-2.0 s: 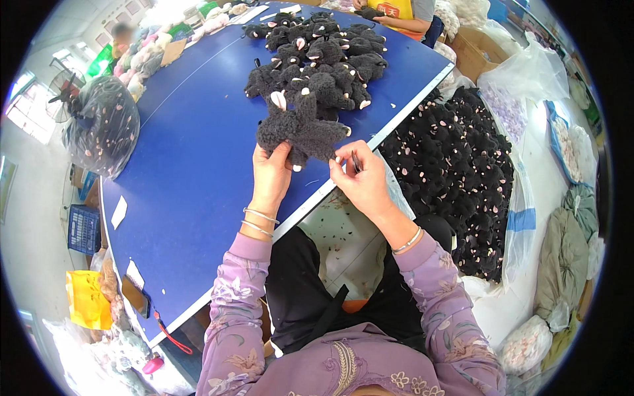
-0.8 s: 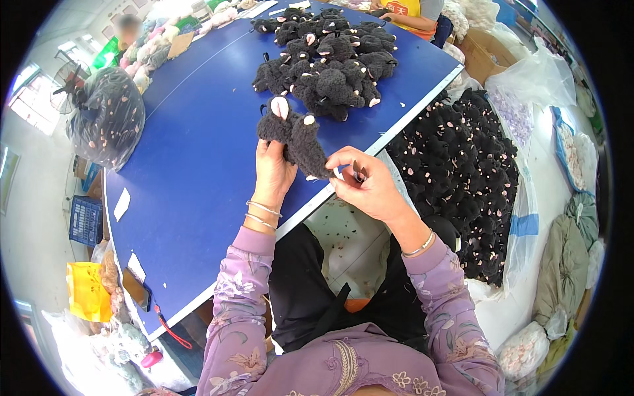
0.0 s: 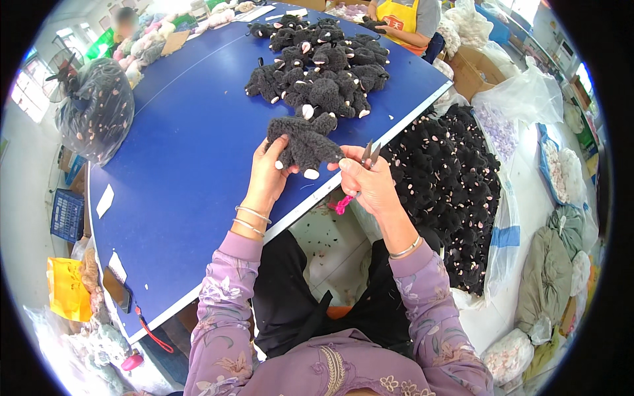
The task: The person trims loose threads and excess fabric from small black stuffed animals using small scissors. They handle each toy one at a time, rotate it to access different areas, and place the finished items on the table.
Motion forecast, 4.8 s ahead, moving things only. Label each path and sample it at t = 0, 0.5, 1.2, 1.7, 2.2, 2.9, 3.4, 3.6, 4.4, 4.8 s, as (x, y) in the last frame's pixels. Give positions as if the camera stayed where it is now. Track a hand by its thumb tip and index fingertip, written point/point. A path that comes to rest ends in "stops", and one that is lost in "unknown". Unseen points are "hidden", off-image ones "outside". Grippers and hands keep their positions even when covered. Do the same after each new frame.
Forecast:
black plush toy: (304, 142) (306, 142) (300, 137) (301, 144) (307, 151) (312, 160) (335, 208) (341, 205) (344, 179) (327, 163)
small scissors with pink cord: (369, 158) (368, 159) (368, 154) (365, 160) (358, 165) (361, 181) (368, 172) (371, 169) (381, 158) (356, 198)
left hand: (282, 135)/(290, 133) (286, 137)/(294, 135) (272, 132)/(281, 126) (282, 136)/(287, 129) (292, 141)/(297, 136) (288, 147)/(294, 138) (328, 188)/(335, 180) (327, 181)/(332, 175) (320, 155)/(336, 160) (279, 163)/(295, 170)
right hand: (344, 162)/(337, 150) (343, 167)/(334, 151) (342, 160)/(346, 154) (341, 170)/(332, 157) (340, 174)/(324, 168) (340, 203)/(333, 202) (344, 203)/(342, 187) (347, 196)/(341, 189) (369, 163)/(359, 164) (353, 150)/(351, 165)

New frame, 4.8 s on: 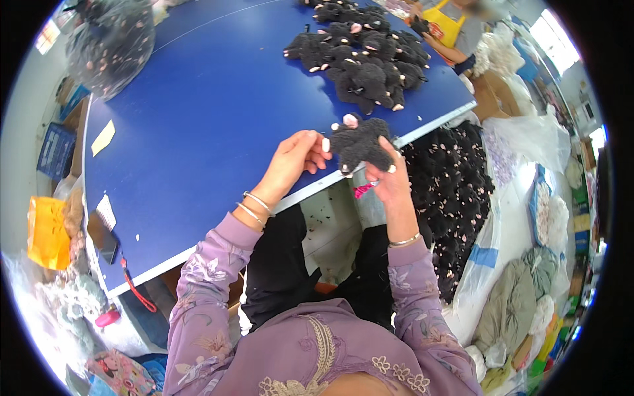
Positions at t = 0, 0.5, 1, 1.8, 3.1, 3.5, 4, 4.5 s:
black plush toy: (360, 145) (383, 137) (422, 119) (456, 76) stops
small scissors with pink cord: (374, 183) (386, 181) (421, 156) hidden (428, 106) stops
left hand: (312, 132)/(324, 143) (315, 134)/(326, 147) (312, 138)/(322, 149) (314, 146)/(320, 152) (321, 153)/(326, 157) unknown
right hand: (384, 138)/(378, 152) (403, 139)/(391, 147) (438, 134)/(425, 135) (446, 104)/(440, 107) (426, 106)/(429, 107) stops

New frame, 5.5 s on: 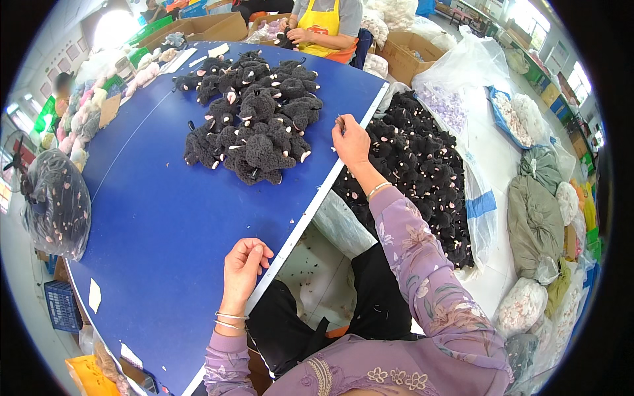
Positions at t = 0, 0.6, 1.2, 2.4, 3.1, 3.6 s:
small scissors with pink cord: (341, 126) (359, 105) (355, 98) (320, 16) (320, 132) (334, 148)
right hand: (337, 125)/(341, 123) (332, 104)/(331, 105) (325, 108)/(322, 110) (293, 33)/(291, 20) (300, 140)/(301, 144) (319, 147)/(316, 156)

